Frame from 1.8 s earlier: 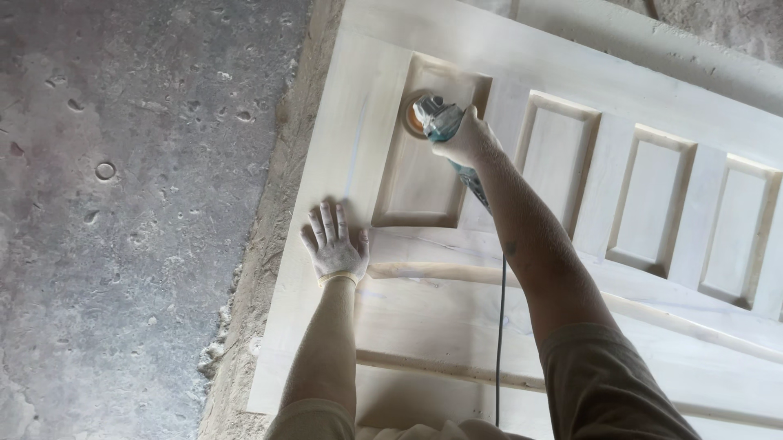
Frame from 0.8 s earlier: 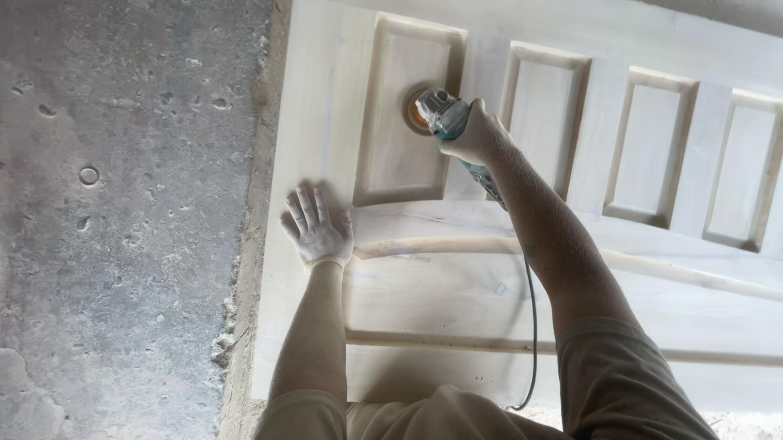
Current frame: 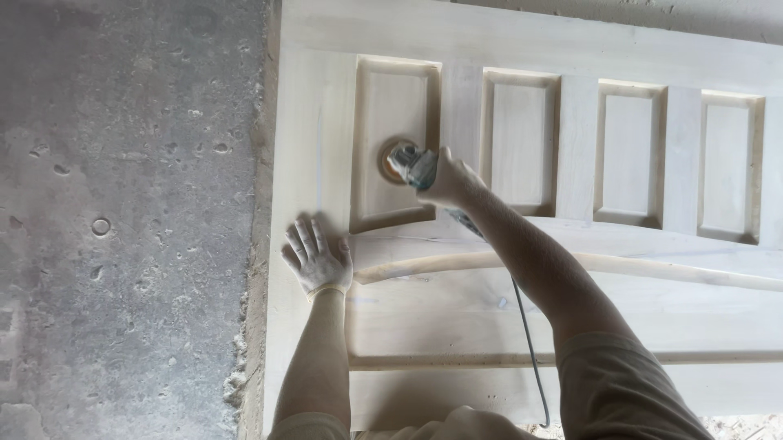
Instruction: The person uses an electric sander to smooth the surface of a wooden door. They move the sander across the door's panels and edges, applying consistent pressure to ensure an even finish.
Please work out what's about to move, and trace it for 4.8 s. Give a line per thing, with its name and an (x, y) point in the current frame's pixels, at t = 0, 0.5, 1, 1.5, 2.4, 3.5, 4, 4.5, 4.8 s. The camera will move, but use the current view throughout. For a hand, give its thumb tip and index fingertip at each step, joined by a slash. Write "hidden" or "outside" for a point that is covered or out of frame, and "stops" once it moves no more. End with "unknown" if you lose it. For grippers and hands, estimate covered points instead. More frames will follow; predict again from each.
teal corded electric sander: (423, 174) (428, 101) (437, 164) (415, 204) (432, 121) (341, 382) (291, 411) (314, 363) (313, 411)
left hand: (343, 239)/(312, 219) (344, 242)/(313, 220) (343, 244)/(312, 223) (345, 242)/(313, 222) (346, 247)/(315, 225) (245, 413)/(250, 407) (247, 426)/(268, 415) (246, 412)/(274, 398) (221, 400)/(263, 373)
right hand: (423, 200)/(440, 161) (418, 125)/(445, 90) (435, 190)/(454, 153) (420, 228)/(434, 192) (423, 148)/(451, 110) (351, 404)/(344, 349) (304, 434)/(292, 374) (317, 391)/(326, 329) (326, 429)/(324, 372)

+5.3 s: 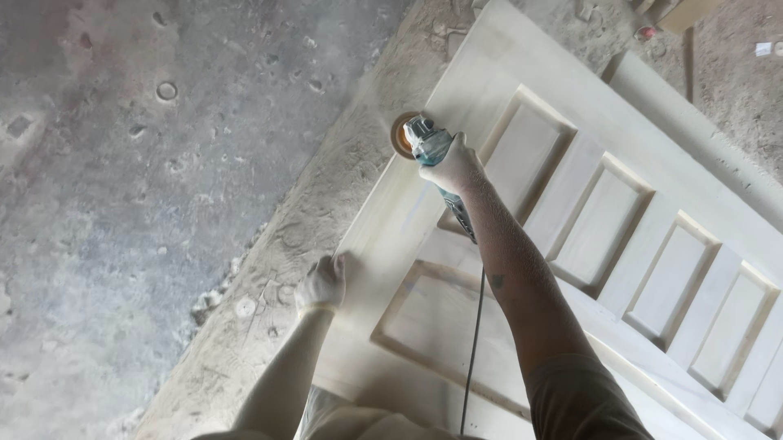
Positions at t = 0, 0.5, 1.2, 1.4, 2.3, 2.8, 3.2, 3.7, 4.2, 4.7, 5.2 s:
teal corded electric sander: (434, 153) (448, 58) (398, 157) (344, 209) (328, 286) (427, 151) (457, 115) (368, 242) (276, 337) (384, 406) (540, 416)
left hand: (339, 257)/(332, 268) (342, 255)/(334, 261) (298, 236)/(295, 242) (262, 235)/(265, 231) (278, 307)/(245, 285) (339, 307)/(310, 296) (342, 307)/(313, 297) (279, 283)/(281, 279) (215, 342)/(213, 332) (302, 364)/(286, 340) (358, 371)/(345, 337)
right hand: (424, 178)/(453, 144) (434, 76)/(458, 46) (389, 182)/(421, 135) (342, 238)/(369, 190) (327, 316)/(351, 267) (414, 176)/(446, 147) (443, 136)/(475, 120) (359, 275)/(388, 239) (279, 363)/(305, 312) (379, 438)/(403, 394) (518, 412)/(531, 401)

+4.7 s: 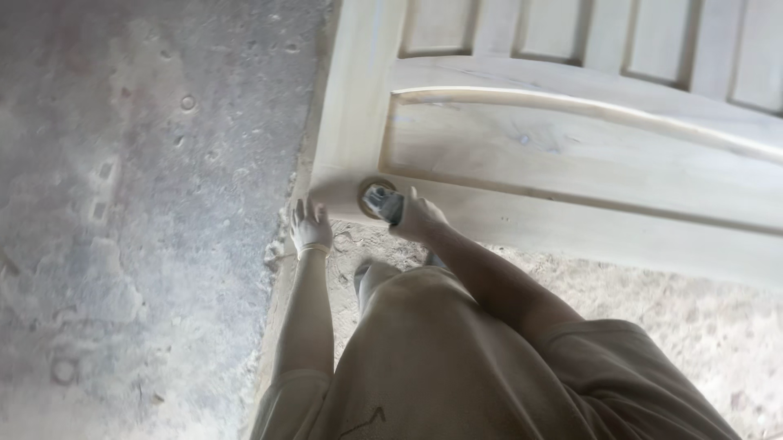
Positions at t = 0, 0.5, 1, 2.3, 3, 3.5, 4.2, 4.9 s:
teal corded electric sander: (391, 208) (550, 192) (420, 180) (498, 183) (599, 205) (513, 201) (390, 184) (490, 200)
left hand: (321, 207)/(307, 199) (373, 208)/(356, 186) (369, 197)/(357, 183) (402, 208)/(382, 192) (374, 203)/(356, 185) (370, 213)/(357, 187) (301, 186)/(289, 183) (407, 212)/(385, 185)
right hand: (394, 232)/(408, 197) (525, 192)/(541, 185) (417, 198)/(442, 177) (484, 194)/(516, 184) (576, 204)/(615, 216) (495, 212)/(533, 207) (386, 205)/(407, 180) (476, 216)/(504, 205)

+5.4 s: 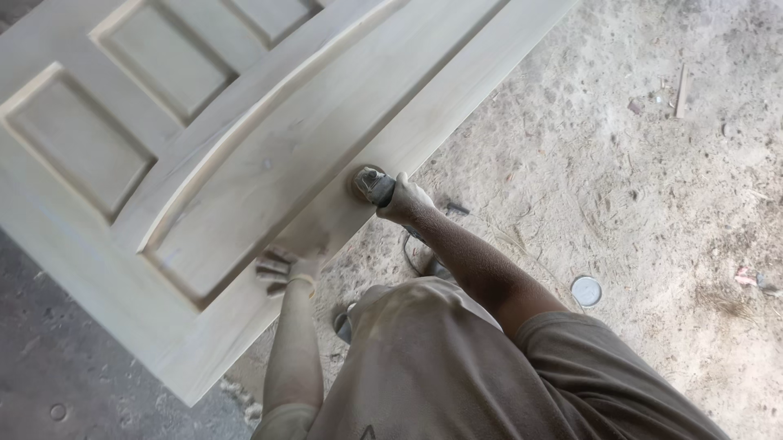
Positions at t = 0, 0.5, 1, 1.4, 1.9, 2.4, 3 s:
teal corded electric sander: (383, 192) (459, 111) (506, 118) (539, 55) outside outside outside
left hand: (326, 242)/(265, 246) (334, 238)/(272, 242) (374, 199)/(328, 198) (396, 161)/(364, 159) (434, 112)/(409, 108) (474, 88)/(444, 70) (493, 101)/(463, 81)
right hand: (382, 209)/(402, 182) (454, 129)/(476, 107) (497, 127)/(523, 112) (527, 66)/(547, 61) (574, 5)/(598, 2) outside outside

